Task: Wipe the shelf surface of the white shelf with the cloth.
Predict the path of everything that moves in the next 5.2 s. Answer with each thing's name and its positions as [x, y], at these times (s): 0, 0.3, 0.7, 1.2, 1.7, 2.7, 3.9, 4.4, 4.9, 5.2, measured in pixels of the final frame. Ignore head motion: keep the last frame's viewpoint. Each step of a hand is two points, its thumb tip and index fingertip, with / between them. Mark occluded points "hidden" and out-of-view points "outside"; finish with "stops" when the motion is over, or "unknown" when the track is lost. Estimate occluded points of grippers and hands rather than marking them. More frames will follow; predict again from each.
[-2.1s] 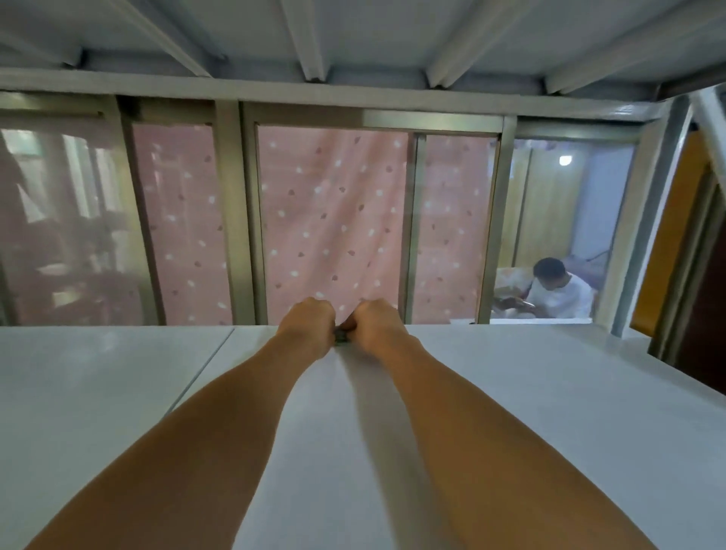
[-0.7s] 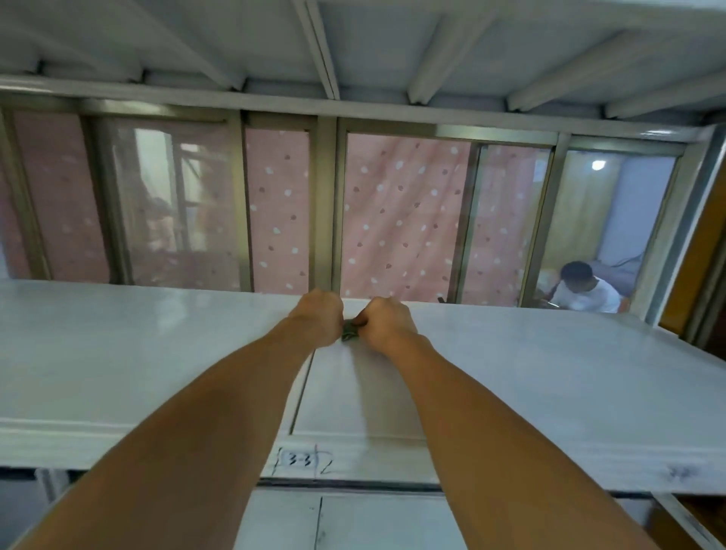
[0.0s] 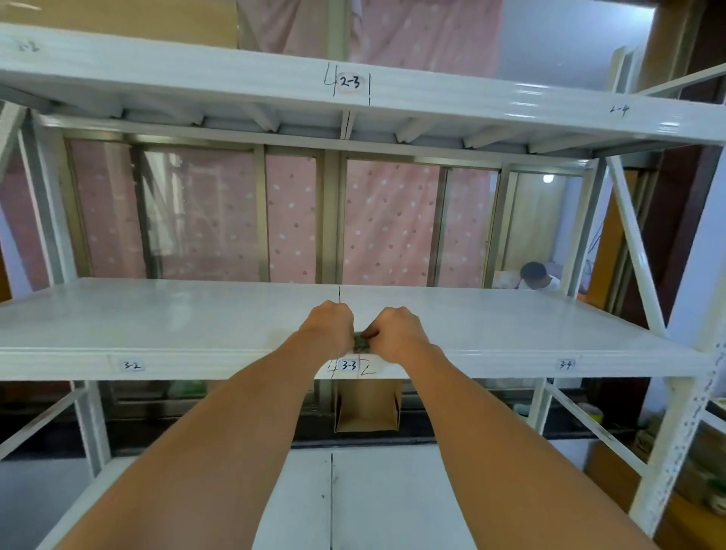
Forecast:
green cloth: [361, 341] [318, 357] [303, 342] [302, 326] [310, 299] [264, 285] [164, 349] [136, 346] [161, 325] [180, 302]
left hand: [343, 339]/[342, 341] [297, 349]/[297, 352] [287, 336]/[286, 336] [283, 320]/[285, 319] [300, 293]/[296, 294] [255, 279]/[253, 276] [144, 341]/[148, 343] [112, 337]/[123, 341] [136, 314]/[141, 315] [157, 296]/[164, 290]
right hand: [367, 335]/[363, 336] [327, 349]/[319, 346] [317, 332]/[304, 331] [309, 318]/[301, 316] [319, 294]/[310, 292] [270, 279]/[272, 279] [173, 341]/[172, 339] [147, 337]/[146, 334] [172, 316]/[170, 316] [185, 297]/[184, 296]

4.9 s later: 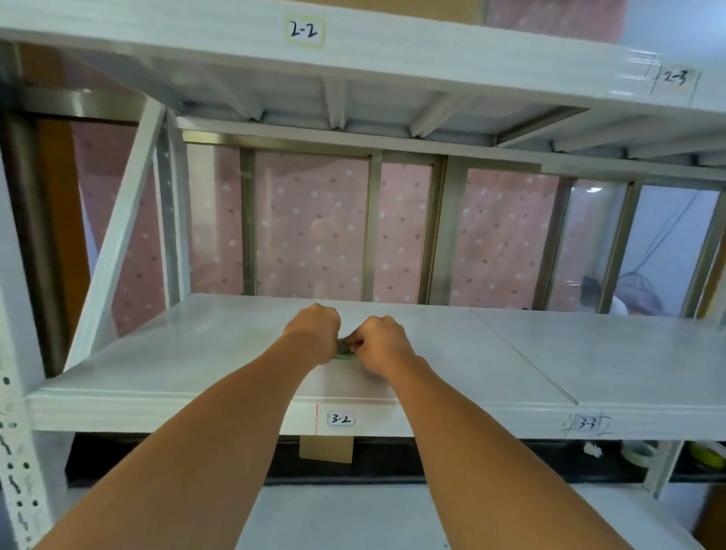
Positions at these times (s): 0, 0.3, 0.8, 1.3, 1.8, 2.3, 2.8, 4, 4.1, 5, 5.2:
green cloth: [344, 350] [337, 322] [323, 300] [296, 294] [270, 305] [239, 327] [179, 369] hidden hidden [216, 291] [206, 294]
left hand: [321, 338]/[324, 340] [318, 315]/[318, 308] [309, 294]/[311, 293] [284, 291]/[284, 291] [257, 300]/[257, 300] [219, 322]/[218, 324] [158, 353]/[149, 350] [168, 308]/[172, 314] [174, 302]/[179, 305] [201, 285]/[204, 288] [189, 290]/[191, 292]
right hand: [354, 341]/[345, 340] [343, 316]/[336, 315] [331, 295]/[325, 296] [301, 290]/[303, 292] [280, 303]/[278, 301] [254, 325]/[251, 325] [184, 366]/[195, 353] [193, 310]/[198, 311] [199, 303]/[203, 302] [218, 287]/[224, 289] [208, 289]/[216, 291]

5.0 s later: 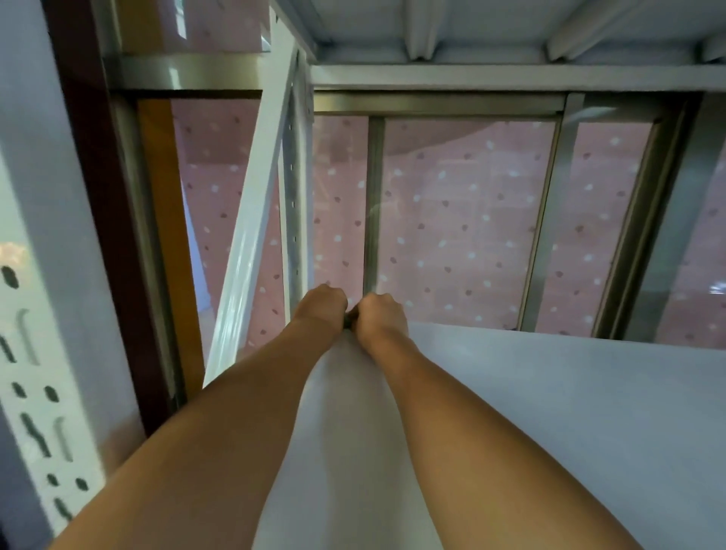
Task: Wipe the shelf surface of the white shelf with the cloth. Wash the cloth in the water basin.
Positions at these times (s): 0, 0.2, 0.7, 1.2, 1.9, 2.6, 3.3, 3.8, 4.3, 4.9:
green cloth: [348, 320] [339, 327] [323, 387] [289, 504] outside hidden outside outside outside outside
left hand: [330, 312]/[331, 314] [318, 321]/[320, 324] [302, 374]/[297, 371] [249, 487]/[251, 464] outside unknown
right hand: [351, 315]/[356, 315] [342, 319]/[349, 320] [322, 385]/[325, 379] [284, 481]/[299, 465] unknown

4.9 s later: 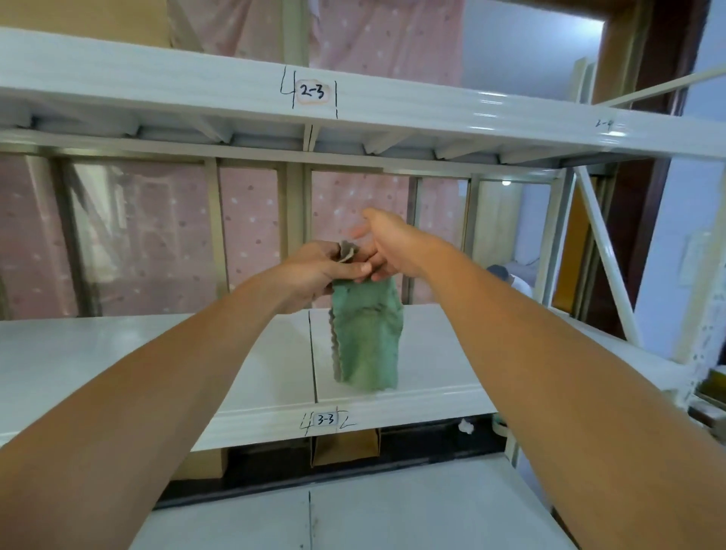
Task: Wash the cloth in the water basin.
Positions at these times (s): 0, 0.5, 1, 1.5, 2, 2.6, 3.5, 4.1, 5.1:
green cloth: [365, 327] [470, 318] outside outside outside outside outside outside outside
left hand: [373, 273]/[370, 267] [485, 259]/[485, 257] outside outside outside outside outside outside outside
right hand: [364, 218]/[356, 240] [497, 271]/[486, 298] outside outside outside outside outside outside outside

